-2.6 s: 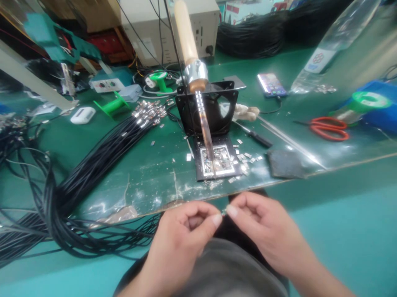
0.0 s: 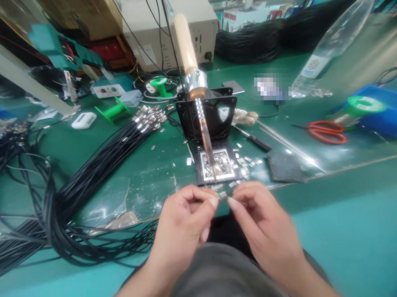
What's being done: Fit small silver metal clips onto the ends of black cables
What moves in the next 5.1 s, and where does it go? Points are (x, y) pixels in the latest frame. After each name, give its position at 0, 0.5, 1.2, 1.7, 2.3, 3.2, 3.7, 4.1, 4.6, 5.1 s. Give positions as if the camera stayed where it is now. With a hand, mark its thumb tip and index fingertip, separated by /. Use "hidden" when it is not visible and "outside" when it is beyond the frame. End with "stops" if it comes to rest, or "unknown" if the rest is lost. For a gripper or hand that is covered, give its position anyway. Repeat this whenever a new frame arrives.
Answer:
small silver and green connector: (222, 198) (218, 194) (217, 193) (217, 194) (218, 194) (217, 188) stops
left hand: (218, 195)/(213, 206) (217, 192)/(214, 203) (215, 191)/(213, 203) (215, 193)/(213, 203) (216, 193)/(213, 203) (215, 186)/(210, 196) stops
right hand: (234, 198)/(234, 208) (229, 201)/(226, 209) (229, 200)/(225, 207) (228, 200)/(225, 208) (229, 199)/(224, 207) (228, 194)/(223, 202) (227, 191)/(221, 198) stops

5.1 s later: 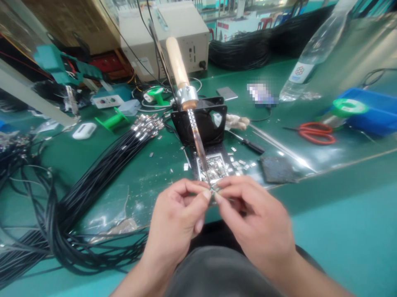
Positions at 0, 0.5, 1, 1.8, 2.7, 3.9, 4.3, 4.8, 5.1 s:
small silver and green connector: (213, 191) (212, 190) (212, 190) (211, 189) (214, 198) (218, 209) (218, 208) (217, 200) (214, 195)
left hand: (211, 188)/(207, 199) (211, 188)/(206, 199) (211, 188)/(206, 198) (210, 187)/(205, 198) (216, 195)/(207, 204) (217, 208)/(216, 217) (215, 208)/(214, 218) (213, 199)/(211, 211) (212, 194)/(209, 205)
right hand: (222, 195)/(217, 202) (222, 196)/(217, 202) (222, 195)/(217, 202) (221, 194)/(217, 201) (224, 197)/(221, 203) (225, 202)/(226, 211) (224, 202)/(227, 211) (223, 193)/(224, 201) (220, 188)/(222, 197)

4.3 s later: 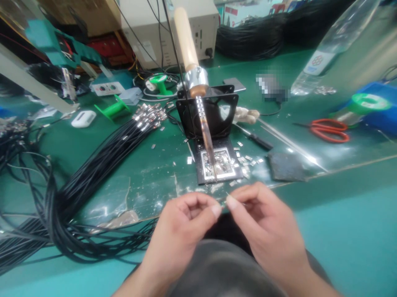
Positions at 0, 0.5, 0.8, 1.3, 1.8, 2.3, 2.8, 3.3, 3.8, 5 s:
small silver and green connector: (223, 204) (222, 195) (220, 190) (217, 185) (218, 183) (218, 183) (218, 183) (219, 189) (223, 201) (224, 208)
left hand: (220, 204)/(218, 213) (219, 194)/(216, 206) (217, 189)/(213, 200) (215, 183)/(211, 194) (215, 181)/(211, 193) (215, 181)/(211, 193) (215, 183)/(210, 193) (216, 188)/(213, 198) (221, 202)/(221, 208) (219, 211)/(221, 216)
right hand: (230, 198)/(232, 207) (229, 189)/(230, 197) (226, 183)/(228, 192) (225, 179)/(227, 187) (224, 175)/(227, 184) (224, 175)/(227, 185) (223, 176)/(227, 185) (226, 182)/(228, 191) (230, 196)/(233, 204) (231, 201)/(233, 212)

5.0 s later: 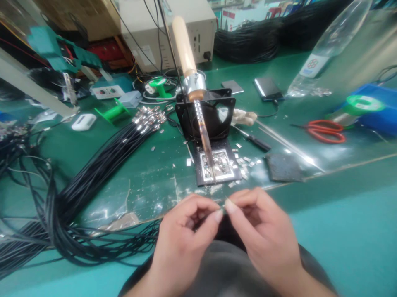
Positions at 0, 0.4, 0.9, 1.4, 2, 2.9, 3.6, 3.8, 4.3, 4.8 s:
small silver and green connector: (223, 209) (221, 210) (222, 213) (221, 213) (221, 213) (223, 213) (223, 215) (224, 213) (222, 208) (218, 201)
left hand: (218, 212)/(220, 217) (218, 212)/(218, 220) (219, 217)/(219, 221) (216, 215)/(220, 225) (217, 213)/(218, 223) (219, 214)/(221, 222) (223, 213)/(221, 225) (225, 212)/(222, 224) (224, 213)/(217, 221) (217, 200)/(214, 209)
right hand: (229, 202)/(232, 213) (227, 203)/(230, 214) (227, 204)/(232, 215) (224, 205)/(230, 216) (226, 207)/(232, 217) (227, 208)/(235, 217) (229, 210)/(236, 219) (229, 208)/(236, 217) (229, 204)/(232, 212) (227, 208)/(224, 212)

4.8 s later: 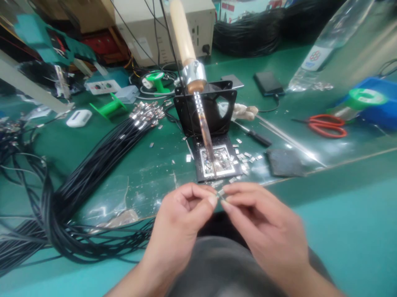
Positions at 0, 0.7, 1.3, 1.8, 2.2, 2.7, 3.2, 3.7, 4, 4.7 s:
small silver and green connector: (219, 196) (225, 201) (226, 213) (228, 217) (227, 218) (227, 216) (231, 215) (225, 215) stops
left hand: (217, 196)/(215, 205) (224, 201)/(222, 207) (224, 211)/(227, 216) (225, 213)/(228, 222) (223, 214)/(227, 225) (223, 213)/(226, 223) (224, 216)/(226, 224) (223, 214)/(221, 214) (224, 214)/(221, 221) (225, 215)/(219, 223)
right hand: (227, 203)/(225, 208) (237, 204)/(236, 208) (236, 208)/(236, 221) (238, 215)/(233, 232) (247, 223)/(232, 228) (253, 221)/(242, 234) (242, 208)/(234, 208) (229, 209)/(231, 224) stops

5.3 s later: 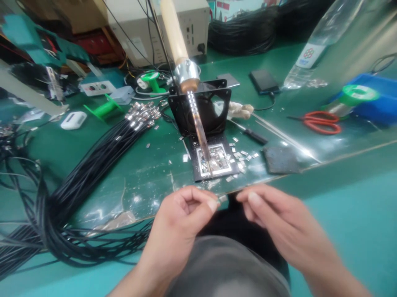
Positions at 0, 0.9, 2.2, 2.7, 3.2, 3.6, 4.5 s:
small silver and green connector: (220, 201) (216, 190) (216, 189) (215, 189) (215, 186) (215, 185) (213, 181)
left hand: (218, 199)/(213, 209) (216, 188)/(210, 195) (214, 188)/(210, 197) (214, 186)/(208, 199) (213, 183)/(209, 193) (215, 184)/(211, 193) (212, 180)/(207, 189)
right hand: (248, 193)/(240, 204) (241, 186)/(241, 196) (234, 208)/(235, 222) unknown

